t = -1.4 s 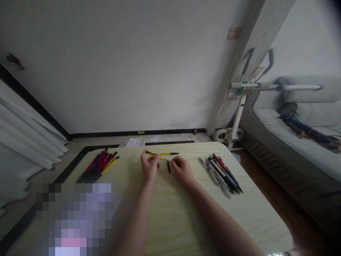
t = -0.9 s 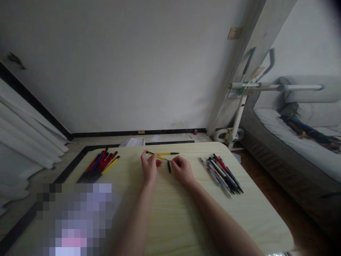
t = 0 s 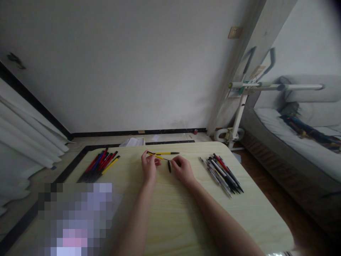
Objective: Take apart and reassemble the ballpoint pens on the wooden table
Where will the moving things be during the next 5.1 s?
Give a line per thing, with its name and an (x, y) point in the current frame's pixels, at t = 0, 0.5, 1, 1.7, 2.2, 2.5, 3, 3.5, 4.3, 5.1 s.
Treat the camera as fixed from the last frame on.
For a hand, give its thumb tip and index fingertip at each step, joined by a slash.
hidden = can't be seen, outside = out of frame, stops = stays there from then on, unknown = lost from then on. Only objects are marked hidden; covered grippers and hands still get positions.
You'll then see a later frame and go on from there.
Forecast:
yellow pen barrel with black clicker: (156, 156) (156, 155) (156, 155) (156, 155) (156, 155) (156, 155) (156, 155) (156, 155) (153, 154) (145, 154)
left hand: (155, 155)/(148, 150) (157, 155)/(148, 150) (158, 155)/(148, 149) (157, 154)/(148, 150) (157, 154)/(149, 150) (156, 154)/(148, 150) (158, 154)/(148, 149) (159, 154)/(149, 150) (165, 157)/(163, 155) (158, 154)/(156, 154)

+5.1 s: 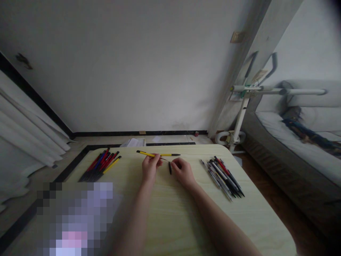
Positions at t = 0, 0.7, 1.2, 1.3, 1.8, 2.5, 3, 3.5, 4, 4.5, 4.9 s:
yellow pen barrel with black clicker: (147, 154) (145, 154) (145, 154) (145, 154) (145, 154) (146, 154) (145, 154) (146, 154) (146, 154) (152, 153) (156, 153)
thin pen ink refill: (162, 159) (160, 158) (160, 159) (160, 159) (160, 159) (161, 159) (160, 159) (161, 159) (161, 160) (165, 162) (169, 163)
left hand: (159, 155)/(157, 155) (157, 155)/(155, 155) (157, 155)/(156, 156) (157, 155)/(156, 156) (157, 155)/(156, 156) (158, 155)/(156, 156) (158, 155)/(156, 156) (158, 155)/(156, 156) (159, 155)/(157, 156) (164, 157)/(162, 157) (168, 159)/(166, 158)
right hand: (173, 163)/(172, 165) (170, 170)/(169, 170) (169, 172)/(168, 173) (169, 172)/(168, 173) (169, 172)/(168, 173) (170, 171)/(169, 172) (171, 171)/(171, 170) (171, 171)/(171, 170) (171, 170)/(171, 169) (169, 168)/(172, 164) (171, 167)/(172, 165)

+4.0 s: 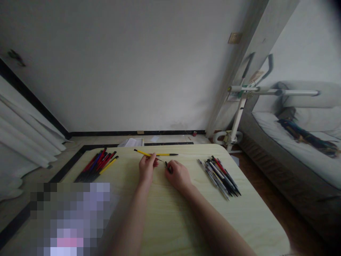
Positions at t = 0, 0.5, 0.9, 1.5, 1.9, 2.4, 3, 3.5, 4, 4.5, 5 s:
yellow pen barrel with black clicker: (144, 154) (150, 153) (154, 153) (151, 153) (154, 155) (153, 155) (157, 156) (158, 155) (158, 157) stops
thin pen ink refill: (159, 160) (163, 162) (166, 163) (166, 162) (167, 163) (167, 163) (168, 164) hidden hidden hidden hidden
left hand: (156, 155)/(154, 156) (162, 157)/(160, 157) (165, 159)/(163, 158) (163, 158)/(161, 157) (165, 159)/(163, 157) (161, 157)/(163, 159) (166, 160)/(162, 152) (165, 160)/(154, 149) (159, 157)/(160, 158) (158, 158)/(153, 150) (157, 158)/(157, 159)

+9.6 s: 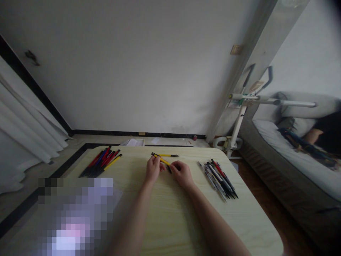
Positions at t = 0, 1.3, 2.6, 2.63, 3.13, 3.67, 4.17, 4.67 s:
yellow pen barrel with black clicker: (160, 159) (160, 159) (151, 155) (151, 155) (148, 155) (148, 156) (143, 158) (152, 158)
left hand: (160, 157)/(161, 160) (160, 157)/(162, 159) (151, 153)/(153, 155) (151, 153)/(152, 155) (149, 153)/(150, 154) (147, 153)/(149, 154) (144, 156)/(146, 155) (157, 156)/(156, 160)

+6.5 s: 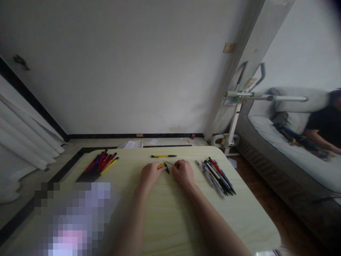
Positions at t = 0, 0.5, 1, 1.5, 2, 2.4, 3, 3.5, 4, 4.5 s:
yellow pen barrel with black clicker: (157, 168) (157, 168) (154, 165) (151, 163) (149, 162) (150, 162) (152, 162) (159, 169) (159, 170) (157, 171)
left hand: (166, 168)/(161, 173) (167, 168)/(161, 172) (161, 162)/(159, 167) (158, 159)/(155, 159) (155, 158)/(154, 159) unknown
right hand: (176, 165)/(175, 167) (175, 166)/(175, 168) (175, 167)/(175, 168) (174, 165)/(174, 169) (174, 165)/(175, 169) (175, 164)/(174, 169) (177, 163)/(175, 164) (177, 161)/(176, 165) (182, 159)/(180, 157) (185, 164)/(183, 155)

